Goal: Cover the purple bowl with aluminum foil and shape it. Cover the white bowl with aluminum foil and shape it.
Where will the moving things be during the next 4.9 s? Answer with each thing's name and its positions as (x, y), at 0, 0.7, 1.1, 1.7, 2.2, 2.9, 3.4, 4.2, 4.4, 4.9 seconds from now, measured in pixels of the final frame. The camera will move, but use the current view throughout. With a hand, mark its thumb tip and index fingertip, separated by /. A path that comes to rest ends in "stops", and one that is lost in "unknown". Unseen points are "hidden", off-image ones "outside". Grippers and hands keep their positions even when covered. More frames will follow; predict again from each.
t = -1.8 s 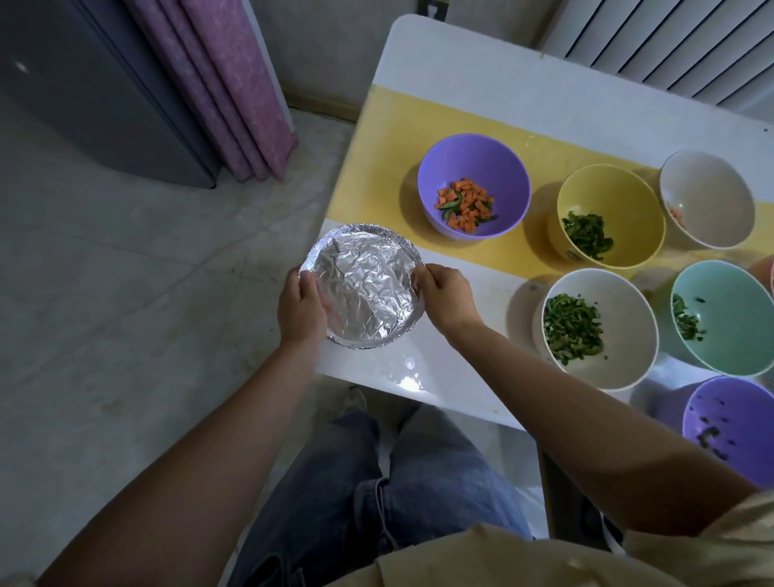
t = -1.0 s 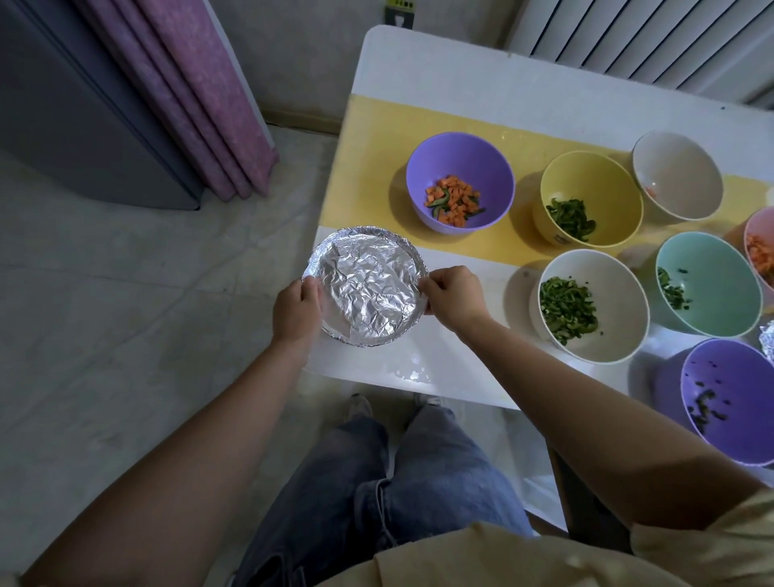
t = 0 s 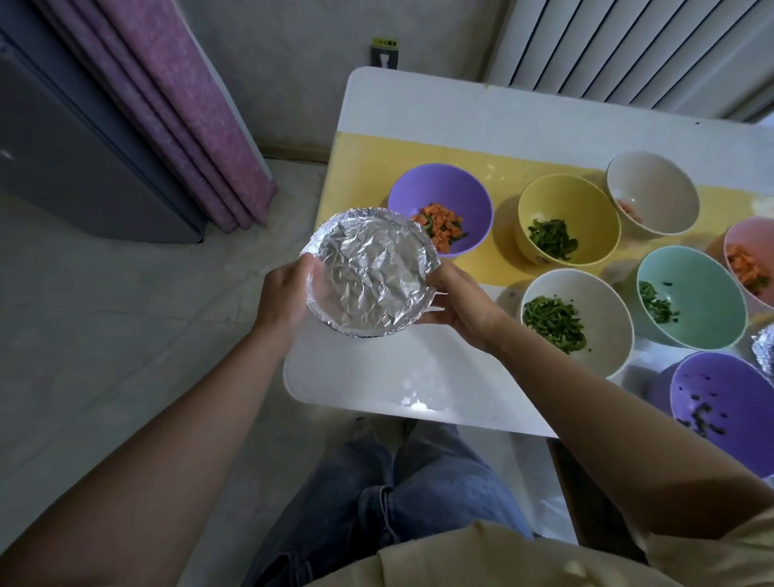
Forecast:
foil-covered bowl: (370, 271) (514, 169) (498, 149) (449, 168) (431, 183) (436, 173) (436, 162) stops
purple bowl of diced carrots: (443, 208) (432, 213) (417, 258) (401, 291) (401, 291) (401, 291) (401, 291) (420, 306) (419, 302) (405, 307)
left hand: (312, 259)/(323, 278) (406, 221)/(404, 220) (374, 248)/(384, 244) (383, 195)/(382, 206) (388, 194)/(393, 186) (390, 190)/(402, 176) (401, 182)/(399, 176) (371, 294)/(389, 289) (379, 286)/(372, 276) (647, 287)/(665, 302)
right hand: (422, 278)/(405, 271) (570, 185)/(541, 190) (548, 167)/(524, 173) (480, 187)/(466, 196) (472, 192)/(453, 195) (478, 182)/(458, 188) (510, 181)/(501, 177) (464, 286)/(461, 285) (475, 291)/(476, 274) (711, 311)/(689, 299)

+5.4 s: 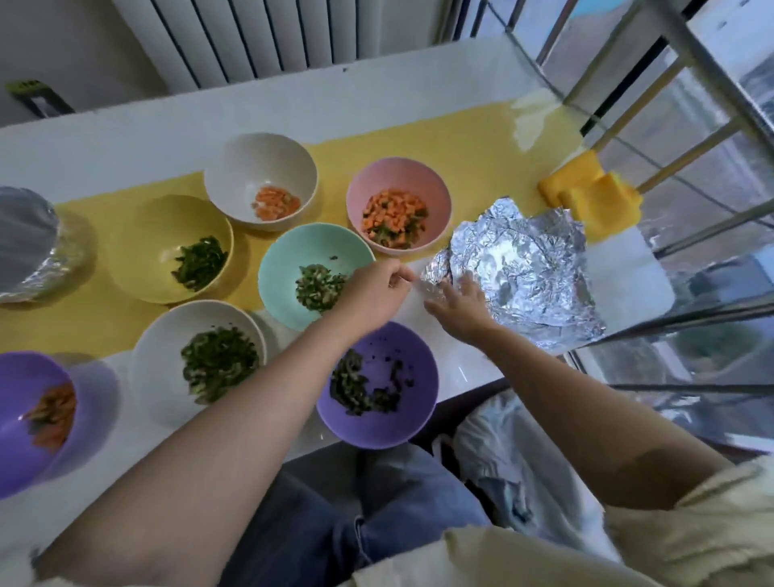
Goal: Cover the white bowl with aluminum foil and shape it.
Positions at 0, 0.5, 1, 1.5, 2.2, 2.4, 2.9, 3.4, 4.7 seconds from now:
aluminum foil sheet: (522, 271) (516, 271) (511, 280) (496, 278) (299, 215) (183, 268) (2, 376) (56, 417) (86, 395)
left hand: (402, 282)/(415, 283) (445, 274)/(451, 280) (481, 283)/(472, 288) (473, 255)/(469, 253) (227, 241)/(224, 240) (64, 335)/(68, 349) outside outside outside
right hand: (426, 301)/(441, 280) (455, 300)/(455, 283) (491, 313)/(479, 301) (542, 276)/(541, 260) (368, 189)/(378, 218) (221, 232)/(233, 248) (5, 377)/(30, 377) outside/(4, 381) (20, 343)/(52, 358)

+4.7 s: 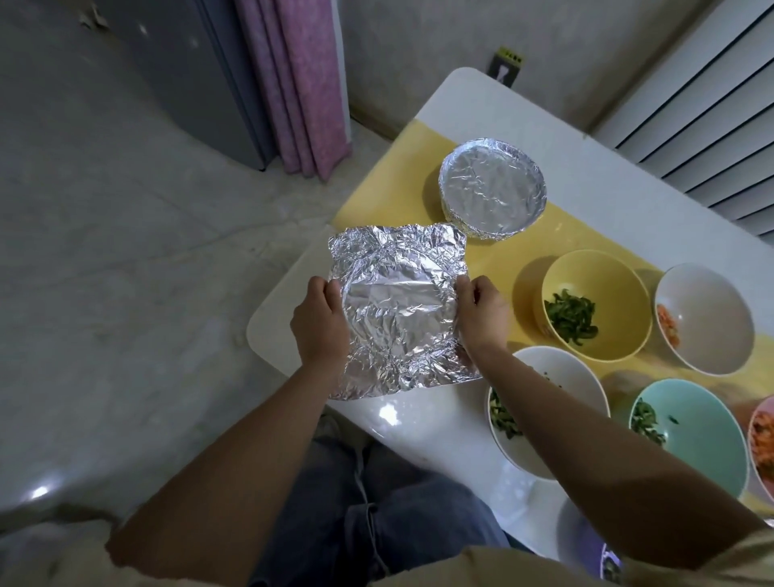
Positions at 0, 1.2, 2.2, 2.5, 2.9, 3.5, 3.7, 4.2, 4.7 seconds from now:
aluminum foil sheet: (400, 309) (377, 317) (395, 323) (389, 325) (375, 323) (374, 318) (377, 318) (384, 317) (386, 320)
left hand: (327, 279)/(330, 298) (377, 309)/(358, 272) (363, 283)/(358, 256) (339, 298)/(279, 294) (307, 300)/(313, 317) (310, 299)/(329, 317) (314, 297)/(334, 316) (349, 286)/(337, 259) (331, 290)/(342, 291)
right hand: (464, 275)/(463, 300) (389, 299)/(404, 260) (457, 311)/(447, 313) (439, 344)/(440, 344) (419, 299)/(432, 264) (417, 292)/(428, 267) (428, 287)/(428, 277) (419, 278)/(425, 252) (431, 274)/(423, 294)

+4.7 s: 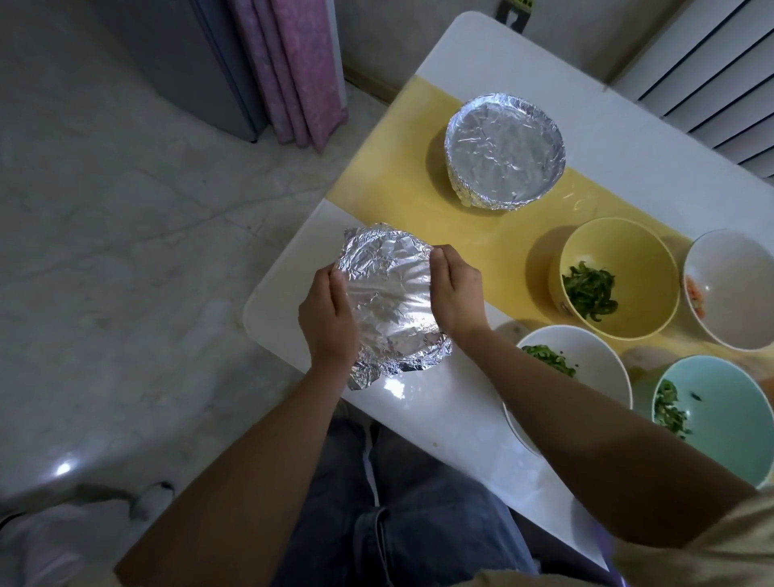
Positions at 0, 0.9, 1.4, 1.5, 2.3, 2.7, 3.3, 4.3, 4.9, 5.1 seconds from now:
purple bowl of diced carrots: (391, 307) (391, 318) (391, 313) (393, 313) (378, 325) (381, 321) (382, 315) (390, 321) stops
aluminum foil sheet: (391, 303) (391, 314) (392, 311) (393, 310) (379, 322) (382, 319) (382, 312) (390, 318) stops
left hand: (329, 271)/(341, 272) (365, 281)/(359, 244) (338, 271)/(347, 259) (338, 270)/(352, 269) (340, 284)/(333, 254) (329, 280)/(341, 276) (325, 289)/(337, 292) (353, 255)/(361, 248) (364, 252)/(363, 236) (363, 251)/(364, 249)
right hand: (438, 250)/(429, 273) (422, 295)/(448, 267) (446, 297)/(455, 273) (448, 295)/(452, 273) (411, 323)/(433, 291) (434, 315)/(448, 290) (441, 281)/(427, 270) (392, 250)/(387, 254) (387, 253)/(382, 240) (384, 252)/(381, 250)

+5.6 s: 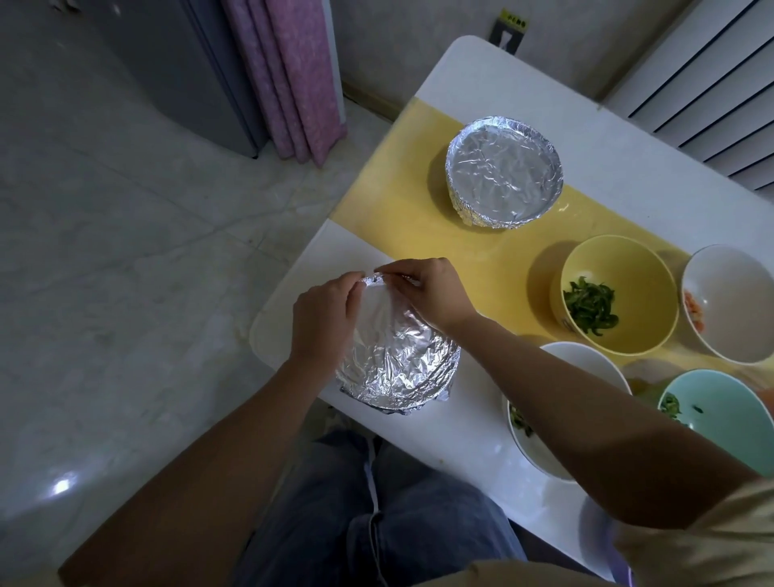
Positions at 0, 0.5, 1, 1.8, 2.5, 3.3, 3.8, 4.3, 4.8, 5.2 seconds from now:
left hand: (360, 278)/(360, 268) (354, 284)/(349, 275) (359, 283)/(359, 278) (318, 314)/(317, 327) (344, 340)/(338, 365) (338, 332)/(328, 359) (352, 355)/(351, 387) (350, 348)/(346, 379) (341, 346)/(329, 373) (342, 353)/(340, 382)
right hand: (388, 273)/(378, 268) (423, 273)/(416, 274) (401, 272)/(390, 267) (345, 394)/(364, 367) (370, 389)/(377, 396) (367, 397)/(379, 386) (373, 385)/(384, 398) (364, 381)/(377, 390) (373, 385)/(381, 393) (364, 381)/(377, 396)

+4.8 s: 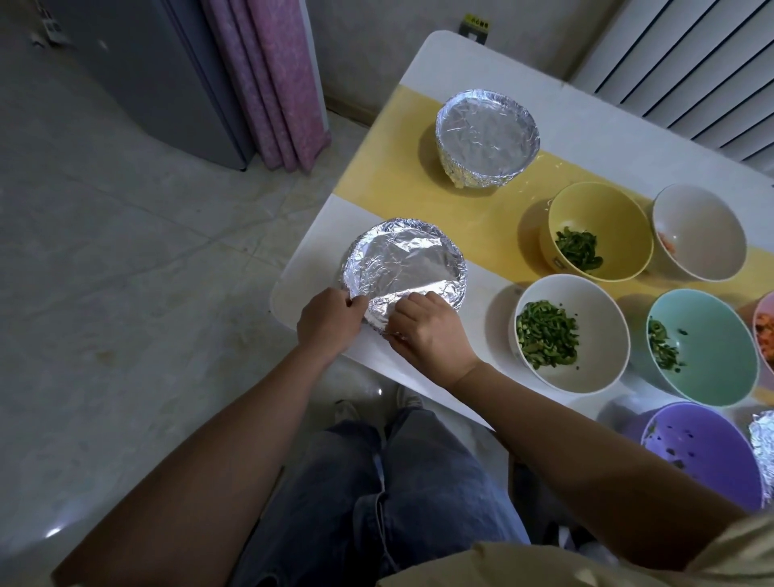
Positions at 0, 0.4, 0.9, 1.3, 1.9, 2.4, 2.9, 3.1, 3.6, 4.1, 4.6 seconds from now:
purple bowl of diced carrots: (404, 276) (405, 275) (406, 269) (404, 270) (401, 267) (404, 265) stops
aluminum foil sheet: (404, 272) (405, 272) (406, 265) (404, 267) (401, 264) (404, 261) stops
left hand: (359, 296)/(349, 324) (360, 304)/(360, 330) (356, 287)/(360, 321) (364, 289)/(355, 321) (344, 277)/(345, 309) (354, 286)/(351, 308) (373, 287)/(367, 316) (363, 291)/(364, 306) (368, 294)/(372, 304) (366, 274)/(361, 306) (354, 285)/(346, 306)
right hand: (392, 327)/(400, 332) (384, 322)/(397, 334) (372, 318)/(389, 319) (386, 321)/(395, 328) (384, 327)/(399, 312) (397, 318)/(399, 324) (396, 313)/(395, 322) (388, 321)/(393, 315) (397, 310)/(399, 321) (402, 319)/(407, 318) (397, 311)/(398, 319)

